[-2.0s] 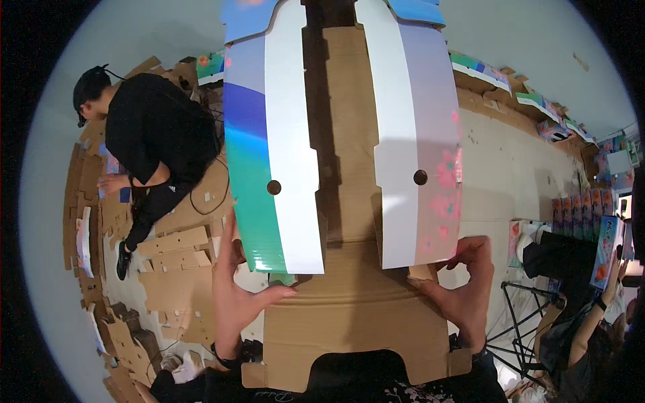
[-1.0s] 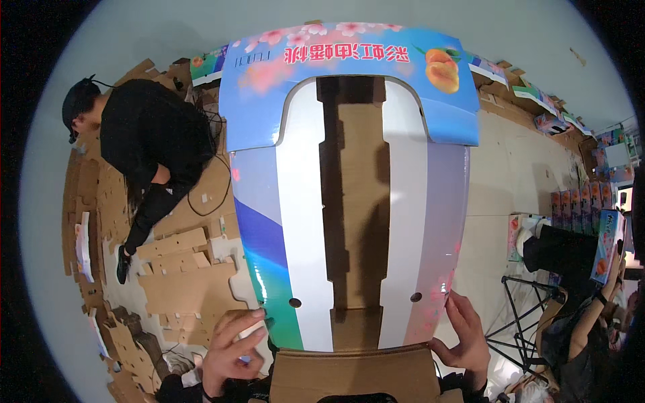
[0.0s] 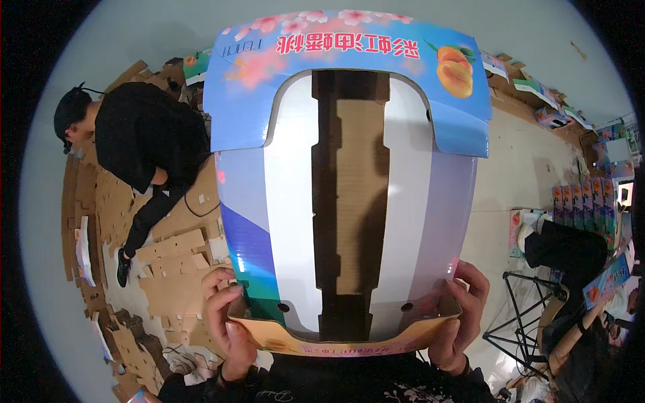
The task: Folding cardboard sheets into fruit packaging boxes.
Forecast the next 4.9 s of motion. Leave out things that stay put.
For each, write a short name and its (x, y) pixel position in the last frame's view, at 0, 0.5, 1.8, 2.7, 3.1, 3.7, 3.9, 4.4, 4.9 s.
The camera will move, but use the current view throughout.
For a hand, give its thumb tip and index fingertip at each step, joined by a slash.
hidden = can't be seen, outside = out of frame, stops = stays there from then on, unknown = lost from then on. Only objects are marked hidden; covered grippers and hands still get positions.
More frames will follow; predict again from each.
colorful cardboard peach box: (348, 196) (345, 193) (481, 239) (485, 234) stops
colorful cardboard peach box: hidden hidden (351, 86) (326, 82) (322, 77) (290, 14) (300, 43) (320, 117) (325, 187)
left hand: (233, 322)/(235, 286) (281, 314)/(256, 285) (328, 303)/(338, 295) (301, 292)/(307, 286) (313, 281)/(318, 273) (340, 254)/(345, 235) (361, 227)/(361, 192) (337, 238)/(334, 202) (297, 315)/(297, 294)
right hand: (453, 325)/(451, 281) (469, 272)/(491, 242) (483, 251)/(492, 249) (420, 179)/(436, 165) (417, 169)/(419, 166) (425, 147)/(413, 149) (363, 184)/(348, 179) (390, 271)/(393, 259) (432, 302)/(434, 286)

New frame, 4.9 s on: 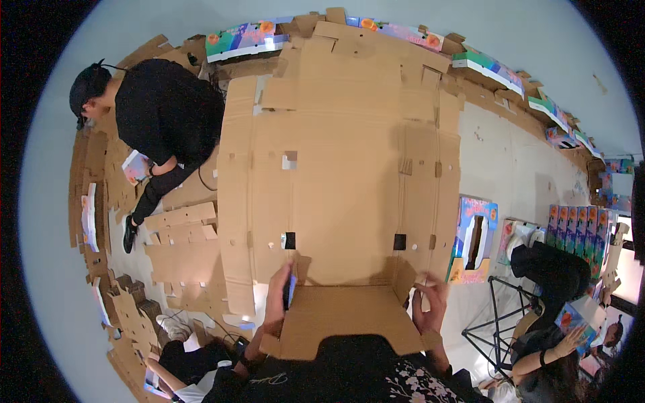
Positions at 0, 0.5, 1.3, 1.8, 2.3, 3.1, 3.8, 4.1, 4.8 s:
colorful cardboard peach box: (345, 196) (347, 210) (354, 222) (352, 217) (352, 223) (346, 227) (323, 206) (334, 215) (376, 225)
left hand: (302, 289)/(304, 271) (312, 290)/(319, 277) (312, 305)/(316, 271) (313, 299)/(321, 275) (317, 303)/(325, 277) (319, 304)/(327, 279) (219, 294)/(222, 262) (266, 297)/(233, 249) (291, 320)/(328, 287)
right hand: (417, 292)/(420, 279) (457, 299)/(454, 274) (436, 296)/(454, 283) (414, 315)/(416, 296) (416, 308)/(427, 271) (412, 308)/(451, 273) (405, 295)/(391, 258) (407, 298)/(395, 261) (403, 329)/(398, 291)

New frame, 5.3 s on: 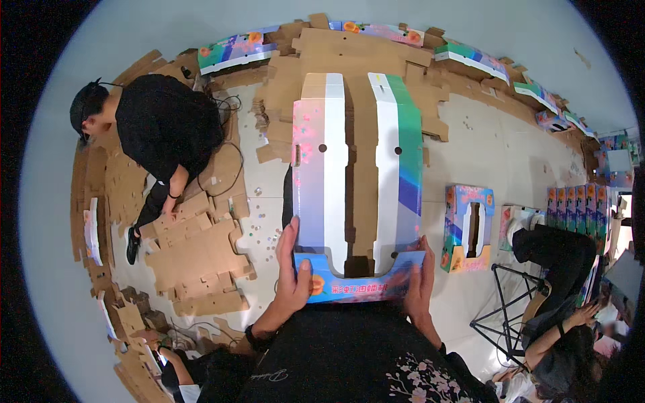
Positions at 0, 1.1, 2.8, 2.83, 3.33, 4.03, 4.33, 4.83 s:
colorful cardboard peach box: (359, 191) (305, 201) (337, 150) (336, 153) (338, 157) stops
left hand: (306, 261)/(290, 228) (248, 237)/(164, 187) (293, 215)/(307, 205) (294, 218)/(308, 207) (301, 227)/(315, 218) (302, 228)/(313, 217) (297, 242)/(303, 229) (292, 276)/(280, 255)
right hand: (414, 264)/(424, 241) (426, 291)/(443, 211) (435, 259)/(436, 256) (429, 273)/(429, 272) (410, 316)/(408, 319) (432, 265)/(430, 259) (400, 263)/(403, 252) (385, 282)/(388, 251)

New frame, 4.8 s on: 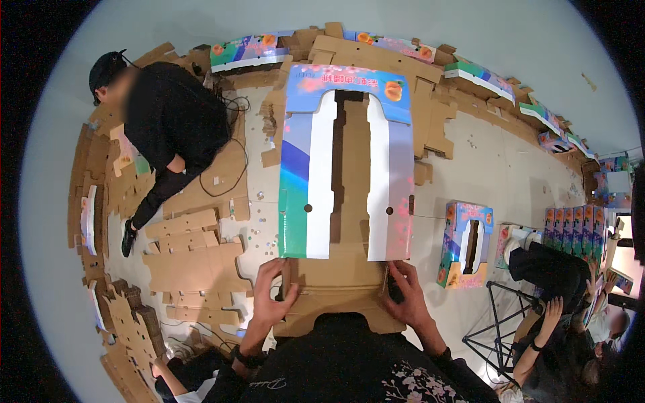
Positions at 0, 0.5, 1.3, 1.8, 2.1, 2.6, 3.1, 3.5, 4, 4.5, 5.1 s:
colorful cardboard peach box: (349, 169) (350, 163) (352, 185) (355, 189) (356, 188) (355, 183) (355, 184) (403, 191) (471, 230) (483, 241) (483, 241)
colorful cardboard peach box: (423, 106) (423, 106) (423, 106) (423, 106) (423, 106) (423, 106) (423, 106) (423, 106) (423, 106) (423, 106) (355, 87)
left hand: (293, 284)/(283, 262) (302, 264)/(290, 257) (288, 273)/(283, 240) (288, 286)/(294, 255) (295, 252)/(272, 214) (291, 233)/(294, 211) (294, 230)/(285, 205) (370, 313)/(377, 281) (329, 246)/(334, 233) (325, 242)/(330, 238) (328, 240)/(330, 235)
right hand: (385, 295)/(391, 264) (389, 266)/(396, 249) (405, 275)/(410, 257) (404, 295)/(414, 257) (425, 233)/(418, 222) (419, 229)/(415, 220) (411, 232)/(422, 213) (379, 254)/(417, 216) (451, 251)/(478, 246) (427, 204)/(441, 200) (411, 175)/(423, 177)

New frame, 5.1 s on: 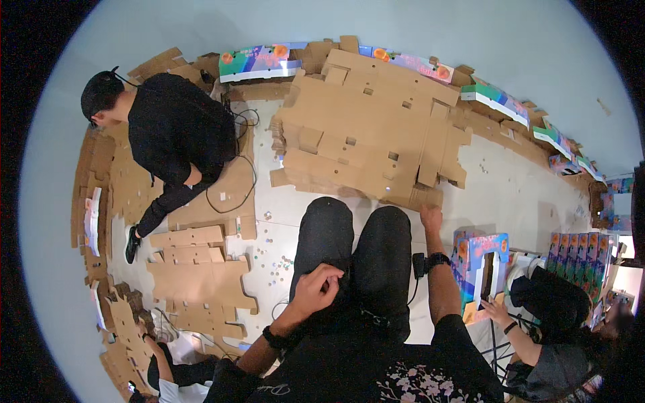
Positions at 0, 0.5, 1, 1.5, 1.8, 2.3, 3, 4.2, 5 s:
colorful cardboard peach box: (373, 123) (374, 132) (361, 228) (367, 286) (373, 262) (370, 276) (360, 256) (351, 235) (356, 249)
left hand: (335, 276)/(338, 273) (336, 275)/(339, 271) (388, 280)/(373, 264) (349, 286)/(362, 279) (316, 334)/(314, 308) (307, 313)/(309, 300) (268, 312)/(273, 294) (249, 270)/(247, 264) (247, 271)/(246, 260)
right hand: (421, 203)/(434, 204) (443, 184)/(440, 187) (301, 335)/(295, 329) (420, 281)/(439, 267) (416, 323)/(415, 317) (441, 331)/(444, 317) (404, 349)/(432, 309) unknown

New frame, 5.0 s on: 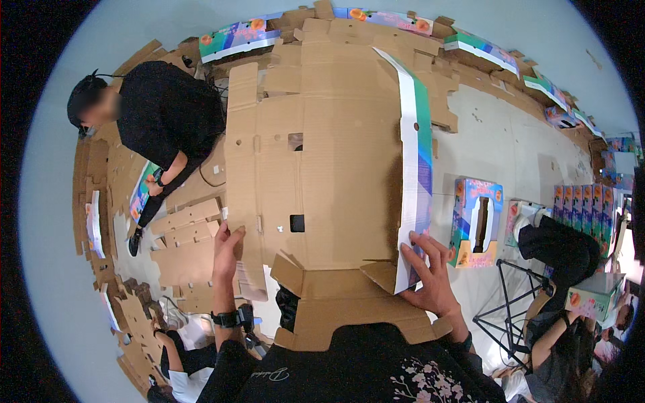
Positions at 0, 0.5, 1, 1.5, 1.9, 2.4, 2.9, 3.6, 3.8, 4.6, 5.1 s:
colorful cardboard peach box: (343, 181) (337, 180) (351, 185) (356, 189) (355, 188) (357, 188) (342, 170) (350, 198) (357, 150) (361, 140) (363, 141)
left hand: (240, 230)/(239, 219) (215, 291)/(225, 257) (308, 295)/(309, 250) (298, 305)/(315, 271) (304, 270)/(275, 236) (294, 258)/(294, 232) (295, 249)/(272, 217) (243, 186)/(244, 139) (208, 136)/(229, 111) (315, 228)/(313, 209) (302, 261)/(300, 235)
right hand: (403, 290)/(403, 247) (404, 289)/(404, 246) (401, 286)/(381, 250) (403, 319)/(387, 276) (413, 261)/(424, 242) (419, 261)/(419, 235) (419, 240)/(434, 199) (485, 210)/(507, 149) (450, 211)/(496, 156) (407, 221)/(416, 188) (408, 264)/(420, 249)

